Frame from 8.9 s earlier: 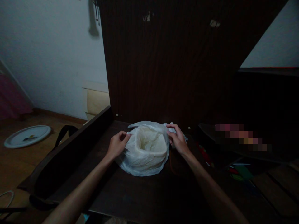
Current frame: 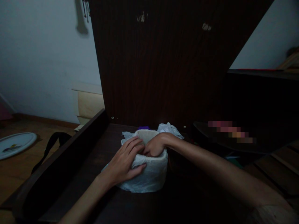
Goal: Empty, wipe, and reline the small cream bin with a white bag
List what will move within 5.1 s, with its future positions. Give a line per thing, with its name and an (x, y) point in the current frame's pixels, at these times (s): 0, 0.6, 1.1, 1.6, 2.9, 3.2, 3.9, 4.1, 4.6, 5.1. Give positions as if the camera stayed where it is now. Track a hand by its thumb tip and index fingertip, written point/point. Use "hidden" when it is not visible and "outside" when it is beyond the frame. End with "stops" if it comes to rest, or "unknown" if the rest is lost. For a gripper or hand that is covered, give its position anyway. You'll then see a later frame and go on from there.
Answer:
small cream bin: (149, 161) (149, 158) (148, 151) stops
white plastic liner bag: (145, 166) (145, 160) (145, 153) (146, 154) (145, 151) stops
brown bin rim ring: hidden (182, 163) (182, 163) (182, 163) (182, 163) (182, 163) (182, 163) (181, 163) (176, 149) (151, 143)
left hand: (143, 164)/(145, 148) (131, 179)/(137, 154) (119, 167)/(129, 147) (131, 156)/(127, 134) (141, 154)/(142, 145) (139, 152)/(141, 144) (139, 151)/(140, 147) (139, 152)/(141, 147) (137, 152)/(140, 150) (130, 155)/(133, 137)
right hand: (139, 155)/(136, 152) (163, 183)/(163, 138) (161, 159)/(161, 137) (164, 147)/(163, 136) unknown

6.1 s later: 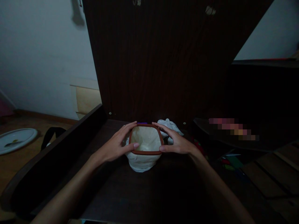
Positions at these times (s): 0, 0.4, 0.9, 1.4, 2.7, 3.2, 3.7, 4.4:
left hand: (139, 144)/(138, 124) (138, 144)/(139, 125) (138, 148)/(138, 127) (132, 158)/(139, 129) (134, 154)/(138, 128) (134, 157)/(139, 129) (136, 153)/(137, 126) (135, 154)/(138, 128)
right hand: (158, 151)/(151, 123) (158, 152)/(151, 124) (158, 151)/(151, 124) (160, 152)/(151, 125) (160, 156)/(151, 124) (161, 159)/(151, 125) stops

